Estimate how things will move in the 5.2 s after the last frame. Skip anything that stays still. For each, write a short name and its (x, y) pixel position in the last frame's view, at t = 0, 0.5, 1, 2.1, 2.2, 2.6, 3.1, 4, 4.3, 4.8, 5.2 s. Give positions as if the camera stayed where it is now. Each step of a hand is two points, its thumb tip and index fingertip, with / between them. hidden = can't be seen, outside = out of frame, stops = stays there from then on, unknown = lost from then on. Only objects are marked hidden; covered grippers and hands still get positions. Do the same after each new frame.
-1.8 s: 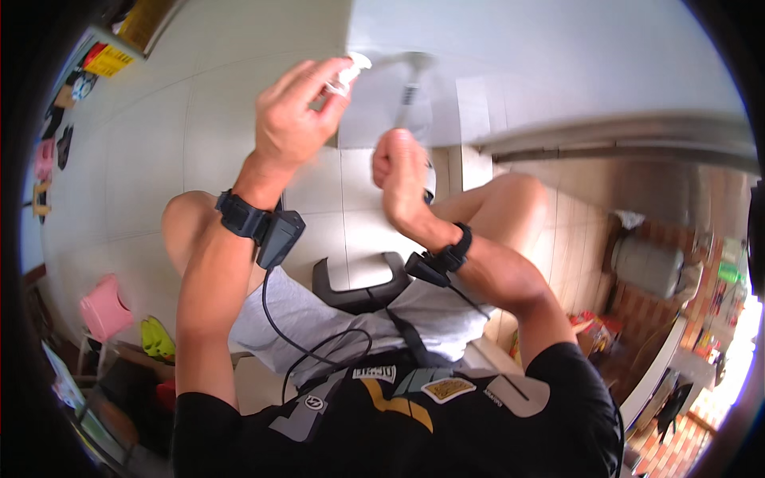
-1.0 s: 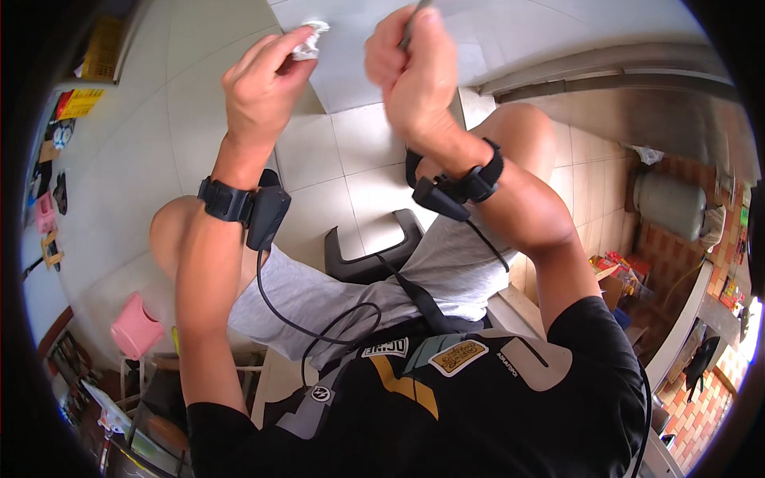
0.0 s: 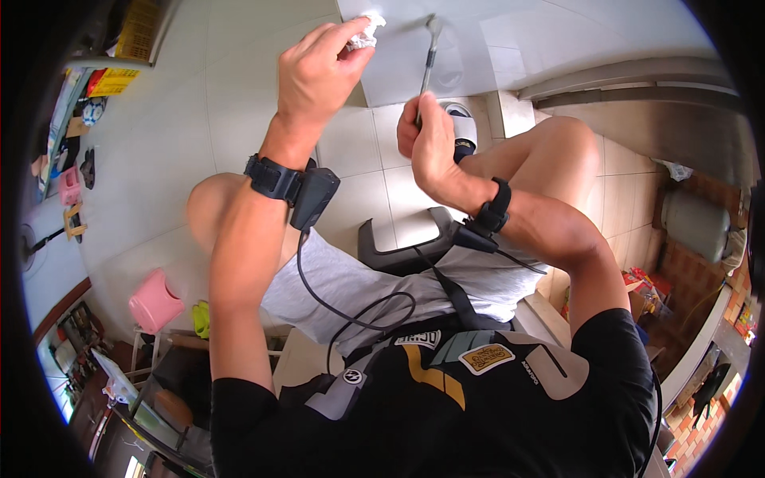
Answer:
gray toothbrush: (428, 72) (450, 39) (488, 21) (510, 35) (462, 50) (424, 51) (439, 25) (468, 19) hidden hidden hidden
crumpled white tissue: (366, 31) (362, 31) (351, 17) (367, 27) (370, 28) (352, 27) (346, 27) (363, 29) (352, 26) (361, 34) (364, 29)
left hand: (364, 41)/(368, 21) (358, 41)/(364, 20) (354, 28)/(354, 8) (355, 28)/(362, 6) (359, 31)/(366, 8) (344, 31)/(353, 7) (342, 34)/(349, 10) (365, 30)/(372, 9) (357, 31)/(358, 12) (365, 41)/(370, 21) (364, 37)/(369, 19)
right hand: (435, 84)/(418, 117) (448, 63)/(422, 98) (476, 33)/(448, 63) (494, 46)/(465, 67) (459, 60)/(434, 87) (424, 73)/(408, 105) (433, 44)/(415, 77) (455, 39)/(434, 72) (461, 20)/(438, 56) (503, 3)/(469, 41) (559, 12)/(525, 26)

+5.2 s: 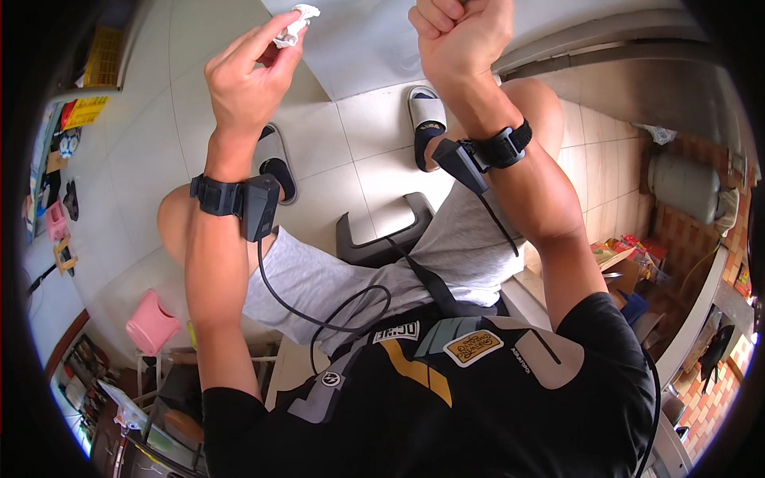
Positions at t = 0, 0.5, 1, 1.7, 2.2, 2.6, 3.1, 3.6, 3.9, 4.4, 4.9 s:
gray toothbrush: hidden outside (470, 12) (450, 25) (425, 3) (422, 10) outside outside (478, 13) (473, 12) (423, 19)
crumpled white tissue: (295, 25) (297, 26) (293, 33) (295, 25) (296, 20) (296, 20) (287, 31) (316, 33) (310, 35) (311, 28) (303, 15)
left hand: (298, 33)/(298, 15) (303, 31)/(303, 11) (294, 30)/(299, 11) (267, 32)/(268, 11) (287, 25)/(287, 2) (292, 20)/outside (294, 23)/(295, 3) (311, 33)/(314, 12) (313, 39)/(320, 19) (293, 23)/(295, 8) (305, 22)/(304, 3)
right hand: outside (478, 3)/(451, 27) (460, 16)/(443, 36) (440, 27)/(423, 46) (422, 18)/(388, 49) (412, 27)/(386, 57) outside/(410, 28) (452, 4)/(426, 24) (469, 10)/(451, 18) (463, 15)/(449, 21) (416, 31)/(390, 62)

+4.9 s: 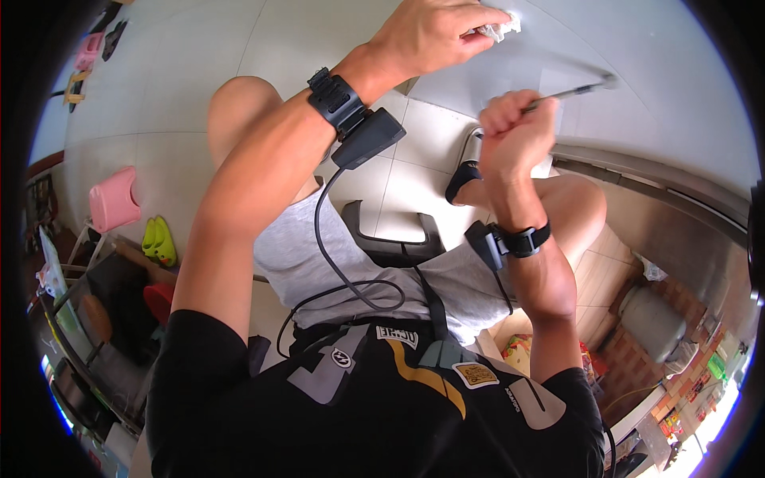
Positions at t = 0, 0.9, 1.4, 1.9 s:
gray toothbrush: (564, 94) (611, 98) (578, 96) (550, 87)
left hand: (494, 32)/(509, 20) (483, 35)/(498, 22) (500, 38)/(517, 25) (484, 18)/(503, 4)
right hand: (551, 98)/(520, 107) (597, 99)/(559, 104) (566, 97)/(532, 104) (540, 92)/(506, 96)

